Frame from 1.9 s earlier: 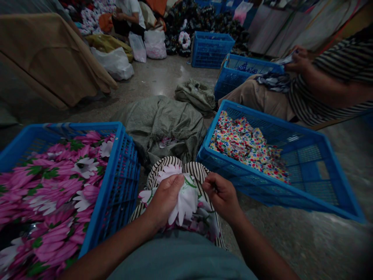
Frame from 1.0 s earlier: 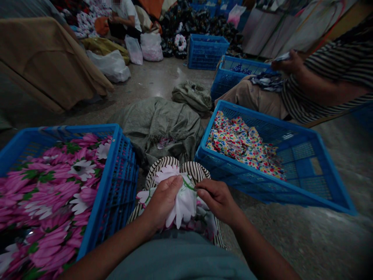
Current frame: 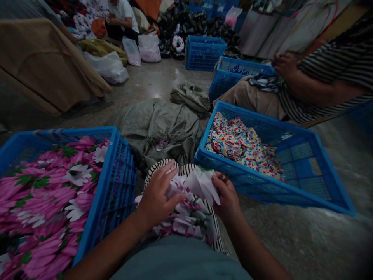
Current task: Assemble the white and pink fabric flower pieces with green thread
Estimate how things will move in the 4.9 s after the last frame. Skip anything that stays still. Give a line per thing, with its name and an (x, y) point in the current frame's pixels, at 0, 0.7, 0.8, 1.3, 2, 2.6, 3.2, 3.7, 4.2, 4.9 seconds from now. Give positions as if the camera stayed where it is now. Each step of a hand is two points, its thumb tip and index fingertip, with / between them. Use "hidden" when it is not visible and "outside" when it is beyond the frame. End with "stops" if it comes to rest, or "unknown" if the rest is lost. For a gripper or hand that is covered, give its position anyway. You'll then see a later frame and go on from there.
white and pink fabric flower piece: (202, 185) (184, 188) (184, 189) (180, 192) (179, 191) (179, 192) (181, 193) (187, 205) stops
small metal thread snips: (205, 189) (211, 182) (207, 183) (198, 188) (198, 189) (197, 190) (198, 184) (198, 188) (197, 194) (200, 192)
left hand: (188, 202)/(187, 178) (188, 178)/(189, 176) (190, 180)/(189, 178) (187, 179)/(187, 180) (182, 176)/(183, 181) (183, 177)/(184, 180) (185, 178)/(185, 184) (193, 197)/(196, 198) (197, 203)/(196, 213) (198, 202)/(198, 210)
right hand: (211, 179)/(210, 181) (197, 184)/(198, 185) (196, 185)/(198, 186) (189, 188)/(189, 186) (197, 194)/(193, 188) (195, 194)/(192, 190) (201, 187)/(196, 187) (202, 191)/(197, 197) (203, 194)/(198, 202) (199, 200)/(197, 198)

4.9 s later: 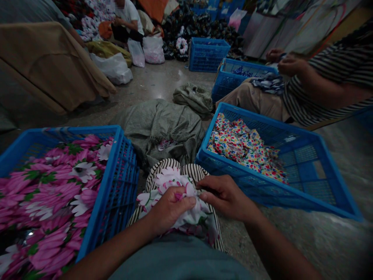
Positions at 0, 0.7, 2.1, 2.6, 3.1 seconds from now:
white and pink fabric flower piece: (189, 202) (183, 193) (182, 182) (191, 179) (188, 191)
left hand: (198, 199)/(199, 207) (192, 185)/(191, 189) (182, 175)/(180, 176) unknown
right hand: (199, 197)/(198, 196) (211, 185)/(211, 190) (187, 178)/(188, 177) (198, 170)/(201, 183) (193, 171)/(193, 187)

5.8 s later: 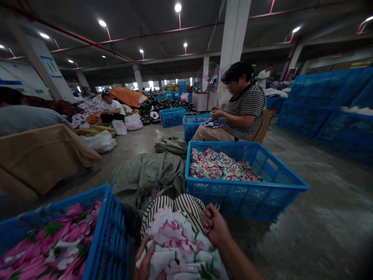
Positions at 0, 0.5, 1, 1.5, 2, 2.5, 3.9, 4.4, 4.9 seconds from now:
small metal thread snips: (216, 208) (213, 208) (209, 208) (204, 205) (206, 207) (208, 209) hidden hidden hidden
right hand: (208, 204)/(208, 212) (204, 202)/(205, 213) (202, 204)/(203, 213) (195, 205)/(198, 214) (175, 199)/(178, 207) (201, 209)/(202, 218) unknown

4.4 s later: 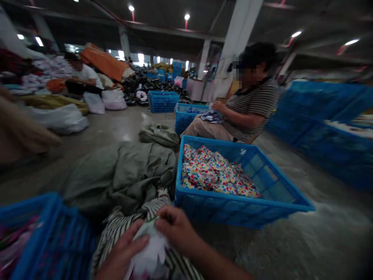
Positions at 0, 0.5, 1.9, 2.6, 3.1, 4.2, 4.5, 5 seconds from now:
white and pink fabric flower piece: (150, 249) (146, 247) (143, 255) (137, 255) (136, 257) (139, 251) (141, 250) (142, 250)
small metal thread snips: hidden hidden hidden (149, 235) (149, 232) (151, 225) (152, 223) (155, 223)
left hand: (152, 232)/(151, 228) (142, 228)/(140, 232) (145, 236)/(146, 243) (131, 229)/(131, 240) (132, 230)/(131, 243) (137, 232)/(136, 242) (140, 231)/(137, 240) (141, 232)/(138, 240)
right hand: (152, 226)/(158, 227) (155, 225)/(157, 229) (151, 229)/(161, 246) (148, 245)/(148, 240) (147, 241)/(149, 234) (152, 230)/(150, 225) (154, 226)/(151, 221) (154, 227)/(152, 221)

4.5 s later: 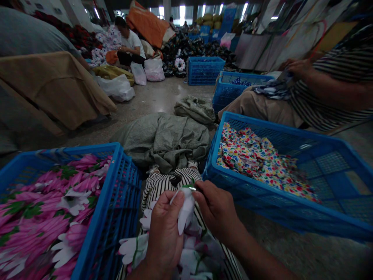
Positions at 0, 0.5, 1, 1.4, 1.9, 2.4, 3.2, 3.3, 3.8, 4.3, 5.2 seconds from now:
white and pink fabric flower piece: (185, 207) (186, 207) (189, 207) (194, 210) (194, 192) (177, 202) (182, 203) (182, 203) (183, 205) (189, 200) (184, 200)
small metal thread snips: (194, 189) (197, 190) (197, 189) hidden hidden hidden hidden hidden hidden (206, 181) (203, 185)
left hand: (184, 192)/(181, 197) (186, 193)/(182, 198) (186, 194)/(181, 197) (189, 198)/(186, 203) (184, 196)/(177, 183) (178, 190)/(179, 191) (183, 189)/(186, 198) (183, 190)/(186, 200) (185, 191)/(187, 202) (181, 195)/(181, 197) (180, 195)/(181, 199)
right hand: (196, 192)/(192, 186) (196, 193)/(194, 187) (199, 195)/(194, 191) (198, 194)/(201, 196) (202, 193)/(203, 195) (204, 186)/(196, 182) (190, 190)/(190, 200) (191, 190)/(191, 201) (191, 188)/(193, 201) (196, 184)/(199, 188) (185, 197)/(188, 198)

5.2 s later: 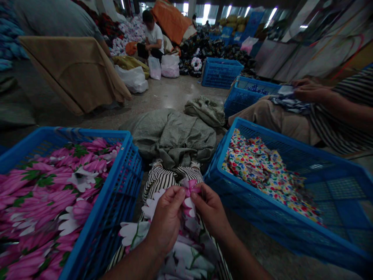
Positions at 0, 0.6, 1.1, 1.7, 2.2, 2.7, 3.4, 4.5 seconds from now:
white and pink fabric flower piece: (190, 196) (194, 203) (75, 177) hidden hidden hidden hidden hidden
white and pink fabric flower piece: hidden hidden hidden hidden (179, 247) (185, 220) (180, 213) (182, 211)
small metal thread snips: (210, 185) (208, 188) (215, 194) (223, 201) (222, 201) (208, 202) (200, 209) (198, 198)
left hand: (188, 190)/(187, 194) (181, 188)/(180, 190) (74, 168)/(90, 165) (182, 274)/(180, 265) (178, 233)/(173, 245) (180, 199)/(176, 197) (182, 192)/(183, 194) (181, 190)/(182, 186)
right hand: (191, 194)/(194, 196) (207, 194)/(202, 198) (210, 192)/(211, 202) (215, 200)/(217, 208) (215, 200)/(217, 210) (194, 204)/(194, 207) (189, 213)/(192, 205) (199, 204)/(195, 186)

